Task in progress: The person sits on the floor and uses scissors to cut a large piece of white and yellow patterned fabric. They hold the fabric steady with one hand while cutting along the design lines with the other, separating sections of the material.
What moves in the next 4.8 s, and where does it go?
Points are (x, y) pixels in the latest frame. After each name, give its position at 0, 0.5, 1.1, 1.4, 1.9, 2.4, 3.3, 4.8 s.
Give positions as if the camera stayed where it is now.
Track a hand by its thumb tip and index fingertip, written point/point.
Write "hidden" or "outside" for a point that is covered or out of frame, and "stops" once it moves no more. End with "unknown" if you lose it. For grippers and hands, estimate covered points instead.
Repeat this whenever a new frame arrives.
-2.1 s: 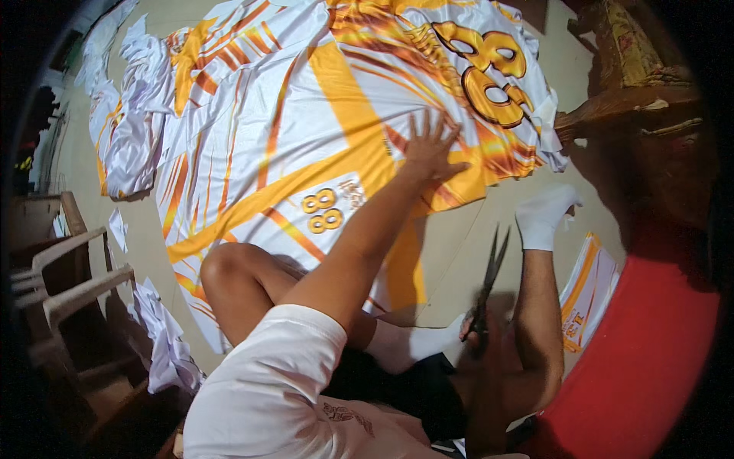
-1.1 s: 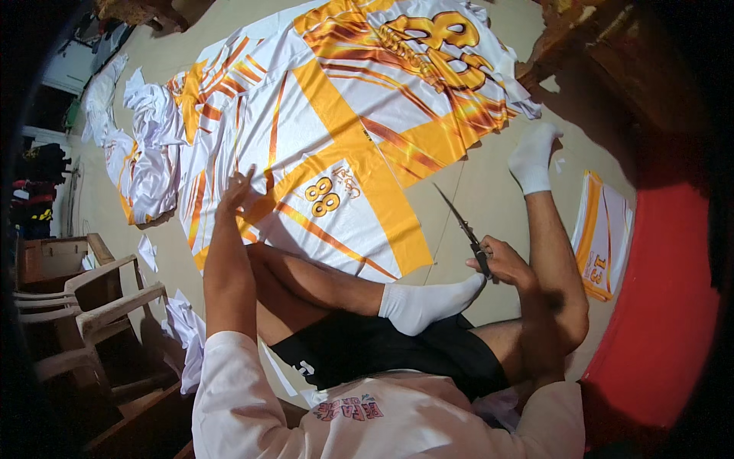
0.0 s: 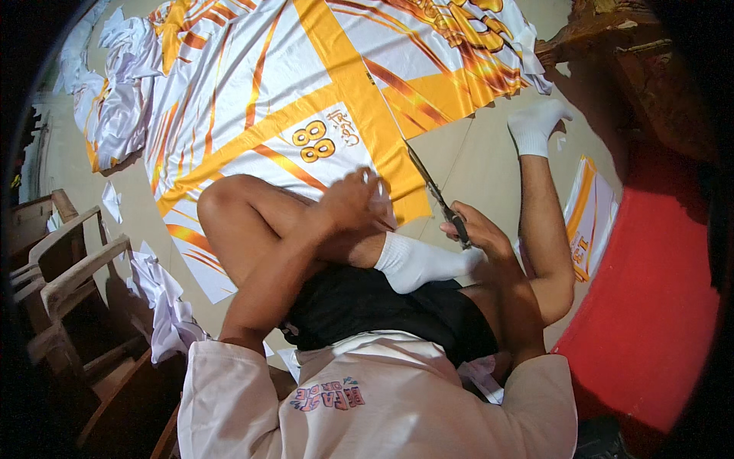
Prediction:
large black scissors: (439, 200) (436, 184) (437, 184) (433, 183) (433, 184) (434, 184) (432, 179) (427, 173)
large white and yellow patterned fabric: (327, 92) (324, 105) (323, 106) (324, 109) hidden hidden (325, 107) (322, 108)
left hand: (385, 212)/(377, 176) (377, 165)/(338, 107) stops
right hand: (439, 226)/(450, 223) (434, 212)/(444, 213) (434, 209)/(444, 211) (430, 210)/(444, 212) (428, 212)/(441, 213) (428, 211)/(441, 213) (429, 203)/(444, 208) (422, 199)/(438, 207)

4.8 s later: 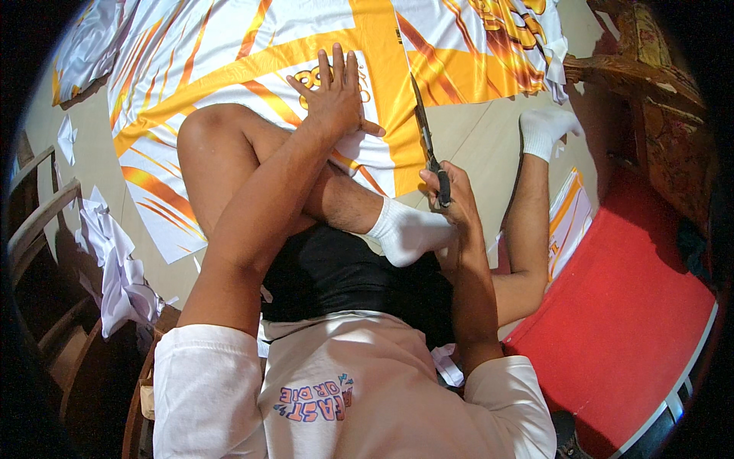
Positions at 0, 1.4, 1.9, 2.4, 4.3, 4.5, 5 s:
large black scissors: (429, 145) (427, 136) (427, 126) (424, 129) (421, 104) stops
right hand: (420, 171)/(433, 182) (415, 162)/(429, 173) (418, 149)/(428, 161) (413, 151)/(427, 164) (420, 126)/(428, 143) (418, 123)/(427, 140) (411, 127)/(425, 139)

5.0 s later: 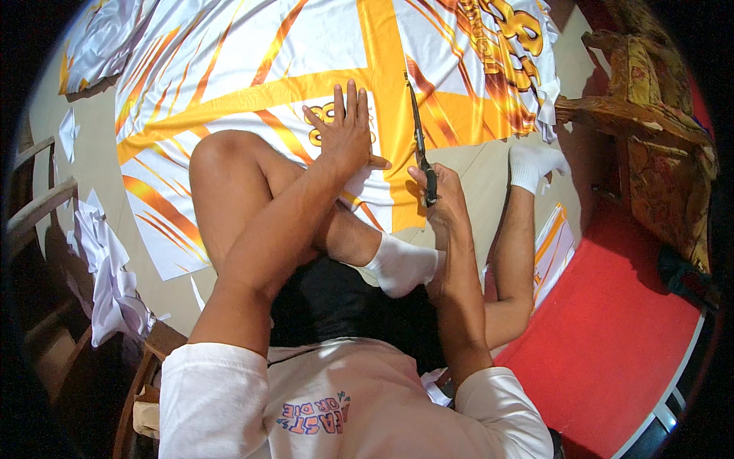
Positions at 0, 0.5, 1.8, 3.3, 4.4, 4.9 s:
large black scissors: (421, 145) (420, 131) (421, 124) (419, 96) (417, 82) (417, 72)
right hand: (410, 167)/(422, 179) (413, 154)/(421, 167) (410, 142)/(421, 155) (412, 112)/(426, 128) (410, 90)/(421, 112) (417, 82)/(422, 103)

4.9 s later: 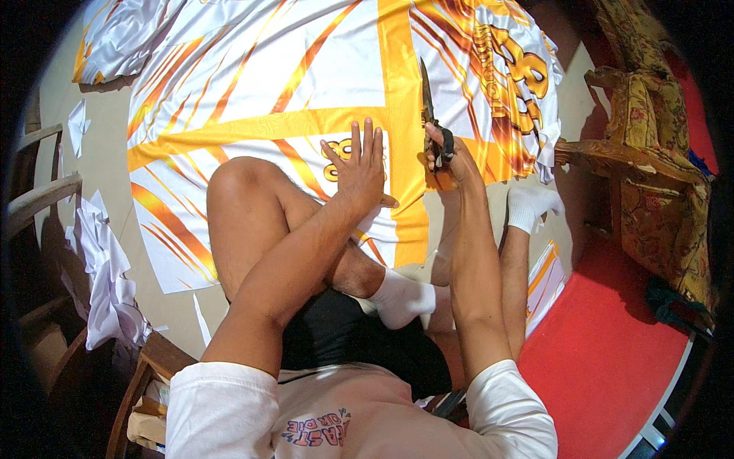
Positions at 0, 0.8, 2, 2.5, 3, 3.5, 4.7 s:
large black scissors: (430, 115) (429, 106) (427, 93) (425, 93) (424, 80) (422, 81) (417, 70)
right hand: (429, 125)/(431, 146) (425, 117)/(430, 137) (419, 101)/(426, 122) (414, 103)/(429, 120) (416, 86)/(429, 107) (414, 88)/(429, 106) (415, 76)/(427, 97)

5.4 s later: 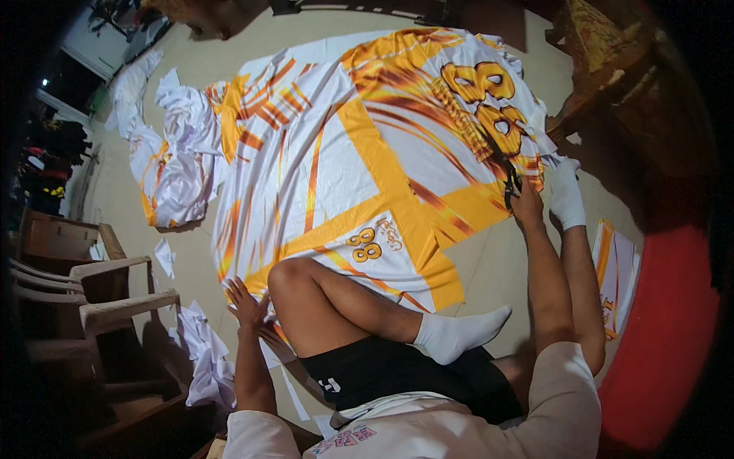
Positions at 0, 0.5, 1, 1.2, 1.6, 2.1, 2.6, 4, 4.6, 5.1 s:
large black scissors: (505, 170) (517, 201) (502, 202) (498, 215) (512, 227) (514, 235) (523, 230) (504, 261) (465, 281) (452, 244)
large white and yellow patterned fabric: (365, 166) (365, 156) (379, 170) (369, 166) (387, 166) (380, 177) (385, 192) (407, 195) (382, 197) (379, 201)
left hand: (271, 293)/(236, 277) (279, 340)/(259, 321) (271, 326)/(265, 316) (305, 329)/(289, 325) (310, 333)/(295, 329) (287, 296)/(275, 294) (270, 185)/(260, 175) (432, 169)/(422, 146) (420, 233)/(414, 231) (422, 232)/(415, 232)
right hand: (512, 196)/(521, 180) (519, 229)/(532, 214) (511, 235)/(521, 217) (511, 246)/(517, 223) (514, 258)/(526, 243) (518, 265)/(530, 252) (521, 260)/(532, 249) (489, 295)/(498, 289) (467, 308)/(473, 308) (455, 266)/(464, 276)

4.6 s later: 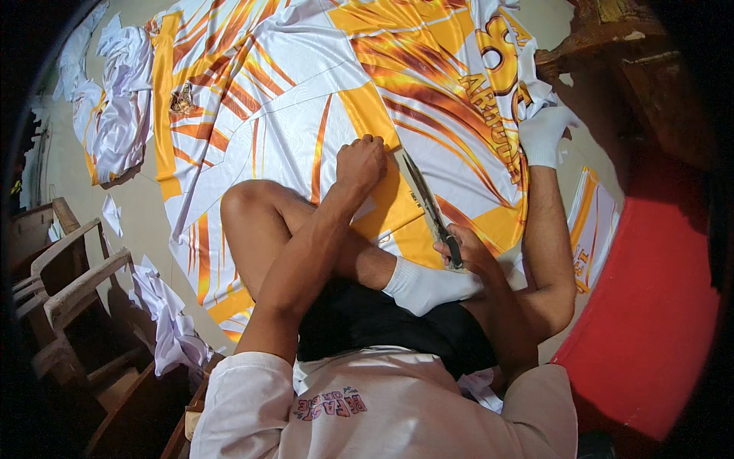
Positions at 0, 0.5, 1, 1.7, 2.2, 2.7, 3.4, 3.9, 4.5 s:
large black scissors: (434, 213) (420, 170) (413, 165) (415, 164) (413, 160) (412, 158) (407, 151) (404, 142) (402, 140)
right hand: (435, 244)/(442, 245) (422, 196)/(432, 208) (418, 189)/(426, 198) (416, 191)/(429, 198) (415, 187)/(428, 196) (413, 184)/(428, 191) (412, 173)/(425, 185) (407, 166)/(423, 177) (403, 162)/(417, 174)

